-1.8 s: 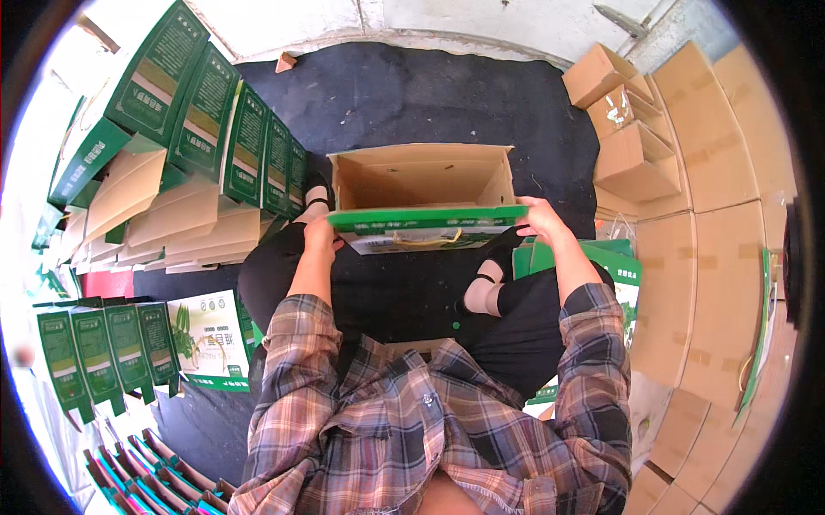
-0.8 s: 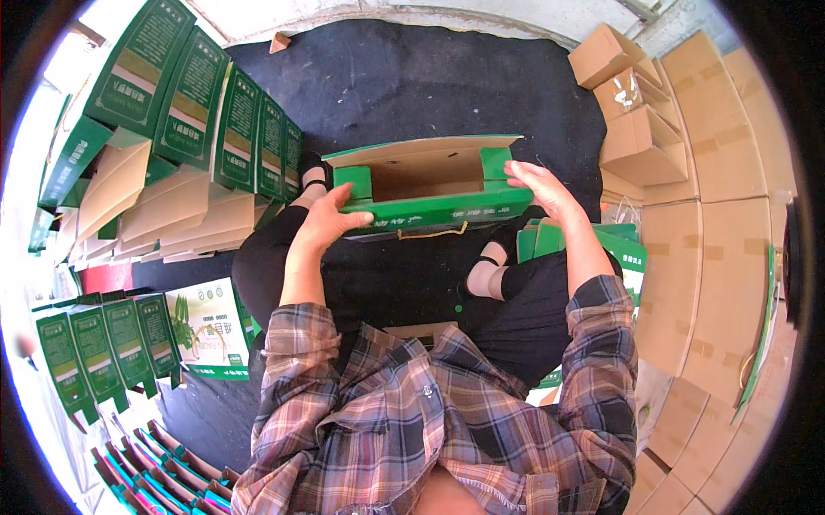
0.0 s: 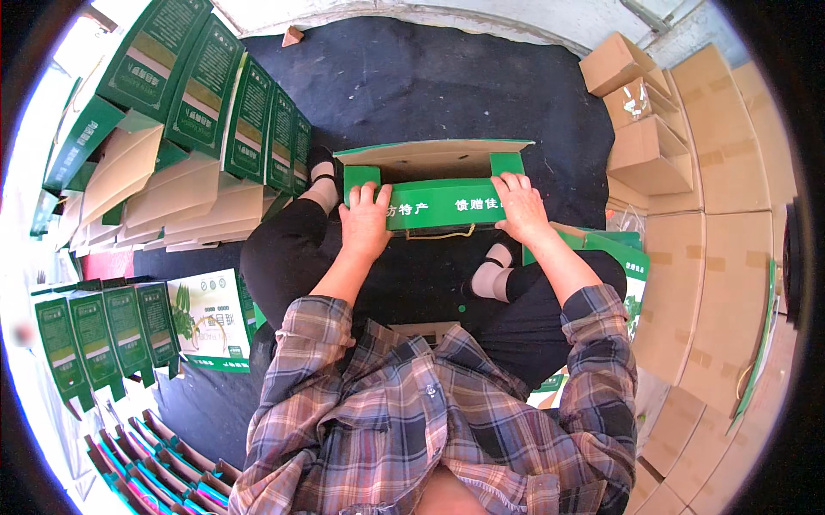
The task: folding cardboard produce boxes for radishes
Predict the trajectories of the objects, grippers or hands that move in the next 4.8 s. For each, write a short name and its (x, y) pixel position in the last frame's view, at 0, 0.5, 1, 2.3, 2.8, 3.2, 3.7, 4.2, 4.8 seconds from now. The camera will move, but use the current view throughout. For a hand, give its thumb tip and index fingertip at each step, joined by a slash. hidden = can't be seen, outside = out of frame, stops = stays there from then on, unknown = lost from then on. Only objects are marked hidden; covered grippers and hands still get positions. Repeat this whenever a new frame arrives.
green and white radish gift box: (434, 191) (434, 190) (446, 188) (94, 295) (127, 377) (190, 347) (193, 323) stops
green and white radish gift box: (627, 279) (627, 279) (627, 279) (627, 279) (627, 279) (627, 279) (627, 279) (627, 279) (582, 317)
left hand: (386, 232)/(388, 187) (387, 226)/(390, 187) (413, 229)/(413, 193) (146, 368)/(135, 325) (182, 392)/(181, 375) (219, 365)/(222, 353) (207, 364)/(210, 349) (191, 362)/(203, 354) (184, 345)/(178, 344)
right hand: (503, 223)/(496, 178) (502, 225)/(493, 181) (506, 222)/(499, 176) (635, 148)/(631, 136) (642, 163)/(639, 151) (641, 206)/(640, 197) (604, 269)/(598, 260) (537, 331)/(538, 325) (521, 313)/(513, 312)

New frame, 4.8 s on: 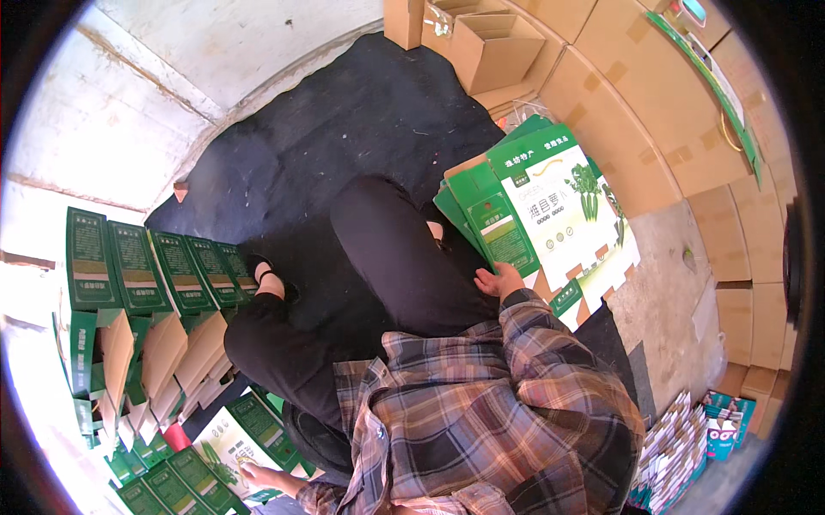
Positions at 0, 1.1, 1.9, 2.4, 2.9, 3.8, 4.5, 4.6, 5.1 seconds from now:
green and white radish gift box: (548, 221) (572, 175) (512, 31) (374, 120) (338, 186) (339, 191) (349, 207) stops
left hand: (246, 462)/(244, 466) (328, 290)/(323, 274) (313, 278)/(306, 265) (221, 262)/(213, 255) (218, 268)/(210, 266) (241, 272)/(226, 267) (274, 269)/(239, 251) (274, 271)/(240, 248) (295, 263)/(289, 240)
right hand: (495, 262)/(491, 267) (602, 220)/(597, 217) (585, 112)/(592, 98) (458, 66)/(455, 46) (369, 86)/(384, 59) (376, 106)/(368, 85) (375, 120)/(353, 105) (365, 137)/(344, 133) (345, 154)/(334, 131)

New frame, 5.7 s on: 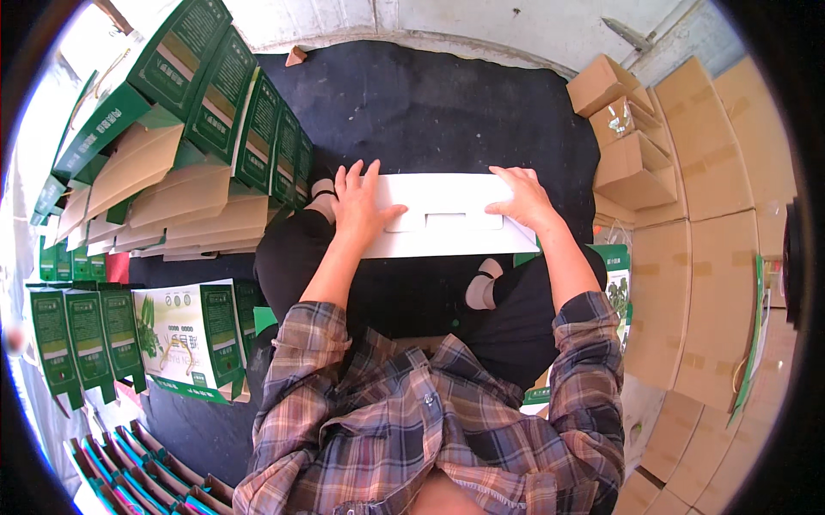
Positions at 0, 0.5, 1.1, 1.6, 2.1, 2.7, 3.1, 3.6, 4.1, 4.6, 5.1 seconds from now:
green and white radish gift box: (441, 215) (442, 218) (447, 244) (449, 183) (435, 202) (434, 203) (435, 205) (433, 205) (431, 205) (435, 199) (439, 203)
left hand: (393, 205)/(374, 164) (395, 205)/(377, 177) (359, 199)/(366, 202) (346, 184)/(355, 189) (346, 206)/(348, 200) (374, 199)/(358, 190) (385, 228)/(366, 195) (376, 216)/(374, 199) (379, 232)/(384, 204) (391, 222)/(394, 198) (422, 247)/(414, 213)
right hand: (490, 207)/(495, 167) (488, 206)/(499, 176) (529, 195)/(522, 207) (545, 181)/(536, 185) (515, 210)/(512, 203) (516, 193)/(510, 188) (514, 188)/(509, 191) (491, 240)/(492, 198) (494, 237)/(488, 197) (500, 238)/(491, 192) (506, 229)/(501, 212)

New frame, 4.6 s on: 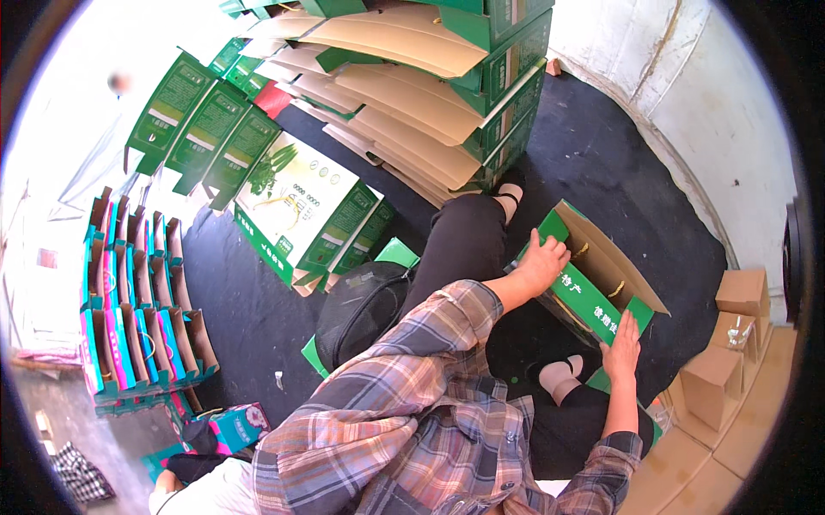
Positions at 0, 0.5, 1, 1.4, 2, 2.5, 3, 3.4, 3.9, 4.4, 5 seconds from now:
green and white radish gift box: (590, 281) (594, 288) (666, 250) (566, 115) (238, 167) (272, 191) stops
green and white radish gift box: (643, 459) (643, 459) (643, 459) (643, 459) (643, 459) (643, 459) (643, 459) (643, 459) (643, 459) (599, 479) (609, 478)
left hand: (551, 270)/(567, 254) (557, 309)/(573, 279) (610, 307)/(610, 240) (450, 208)/(441, 154) (219, 221)/(231, 206) (242, 224)/(256, 217) (224, 228)/(217, 232) (334, 170)/(332, 148) (520, 302)/(536, 292) stops
right hand: (606, 350)/(630, 312) (621, 349)/(627, 334) (594, 372)/(598, 364) (599, 365)/(606, 352) (604, 361)/(611, 345) (603, 363)/(611, 347) (610, 342)/(617, 326) (676, 422)/(682, 413) (530, 439)/(527, 436) (527, 436)/(526, 427) (548, 469)/(542, 457)

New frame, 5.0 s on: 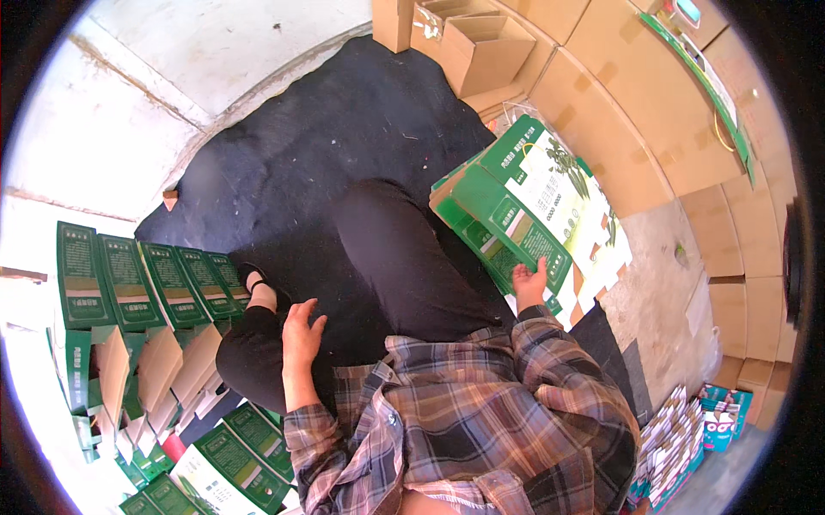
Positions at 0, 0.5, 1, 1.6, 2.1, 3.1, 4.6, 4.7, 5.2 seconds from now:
green and white radish gift box: (541, 206) (543, 155) outside (286, 164) (266, 233) (268, 238) (263, 254) stops
left hand: (322, 319)/(314, 301) (326, 318)/(315, 299) (321, 312)/(308, 295) (229, 286)/(223, 280) (218, 291)/(210, 289) (242, 291)/(228, 288) (265, 280)/(227, 276) (264, 279)/(226, 274) (264, 280)/(220, 269)
right hand: (544, 256)/(531, 261) (592, 188)/(584, 188) (516, 81)/(532, 59) (405, 77)/(400, 66) (376, 101)/(379, 95) (380, 135)/(364, 111) (342, 168)/(318, 143) (341, 174)/(321, 147) (337, 177)/(310, 143)

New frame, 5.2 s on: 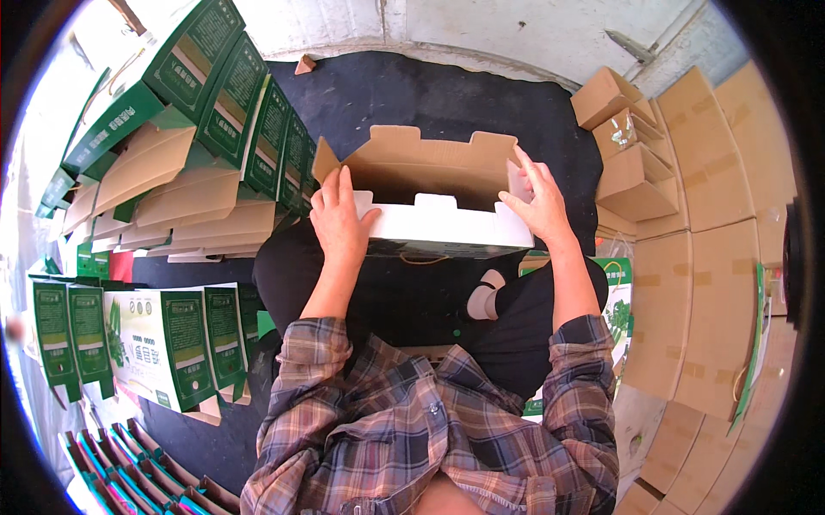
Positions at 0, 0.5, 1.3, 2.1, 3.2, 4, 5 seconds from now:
green and white radish gift box: (432, 201) (436, 210) (435, 215) (452, 197) (440, 203) (448, 205) (446, 208)
left hand: (371, 212)/(347, 169) (369, 207)/(366, 199) (379, 204)/(366, 167) (348, 193)/(344, 179) (366, 188)/(354, 176) (387, 213)/(375, 165) (396, 235)/(395, 200)
right hand: (510, 195)/(517, 152) (517, 180)/(517, 170) (490, 203)/(505, 179) (556, 190)/(543, 193) (530, 202)/(523, 200) (523, 197)/(518, 189) (502, 246)/(500, 206)

